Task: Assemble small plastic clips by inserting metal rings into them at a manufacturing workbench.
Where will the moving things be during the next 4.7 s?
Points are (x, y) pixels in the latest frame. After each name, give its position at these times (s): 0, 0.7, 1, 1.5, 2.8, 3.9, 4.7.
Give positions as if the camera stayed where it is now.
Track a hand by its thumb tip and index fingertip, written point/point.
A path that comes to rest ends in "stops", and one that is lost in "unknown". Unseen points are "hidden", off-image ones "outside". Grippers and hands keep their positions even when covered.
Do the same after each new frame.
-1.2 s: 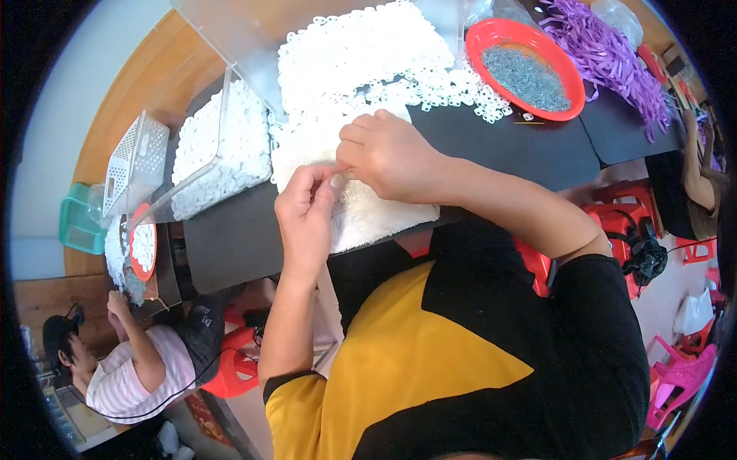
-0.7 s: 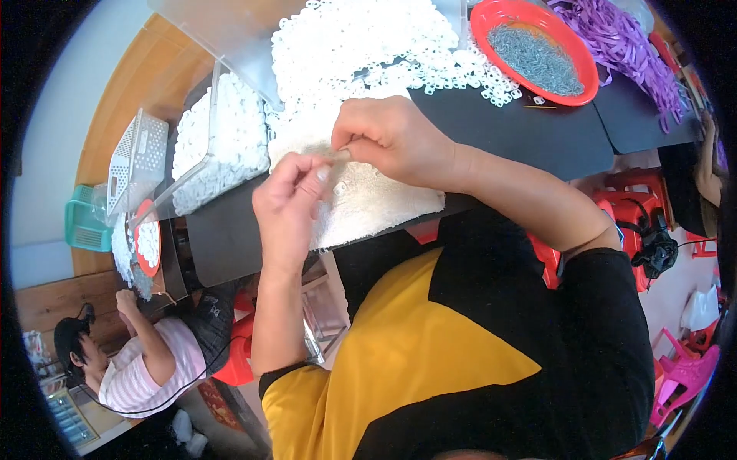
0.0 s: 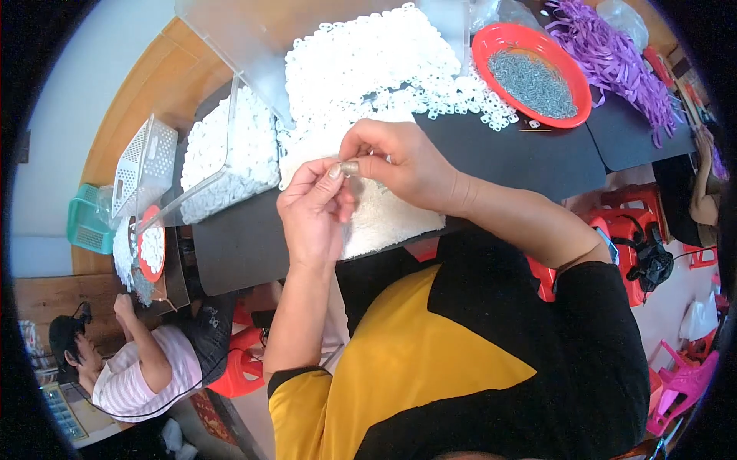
small white plastic clip: (343, 167) (346, 156) (350, 156) (349, 157) (360, 153) stops
left hand: (336, 168)/(342, 165) (342, 155)/(346, 157) (345, 157)/(350, 158) (347, 159)/(350, 160) (358, 158)/(363, 158) (351, 155)/(362, 151) (358, 157)/(358, 147)
right hand: (355, 165)/(353, 158) (368, 146)/(364, 140) (369, 151)/(364, 143) (366, 156)/(365, 147) (377, 151)/(374, 145) (382, 151)/(375, 143) (375, 150)/(374, 147)

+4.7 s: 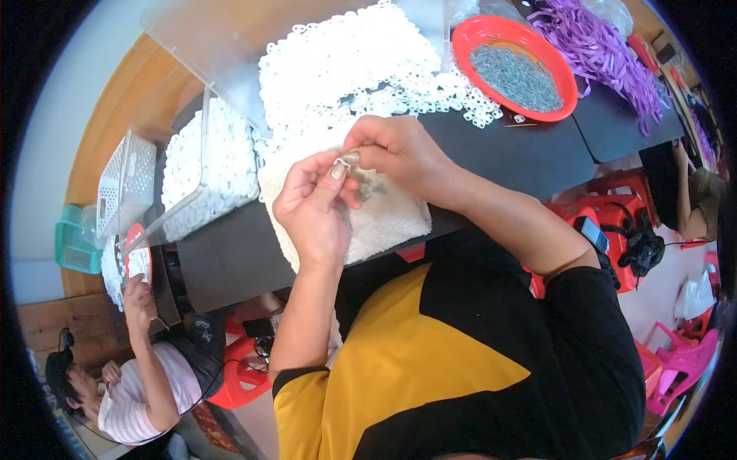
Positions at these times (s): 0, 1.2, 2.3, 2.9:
left hand: (337, 165)/(336, 154) (336, 157)/(340, 159) (349, 163)/(351, 168) (348, 163)/(351, 167)
right hand: (354, 157)/(353, 153) (357, 151)/(353, 148) (369, 162)/(362, 152) (374, 150)/(369, 136)

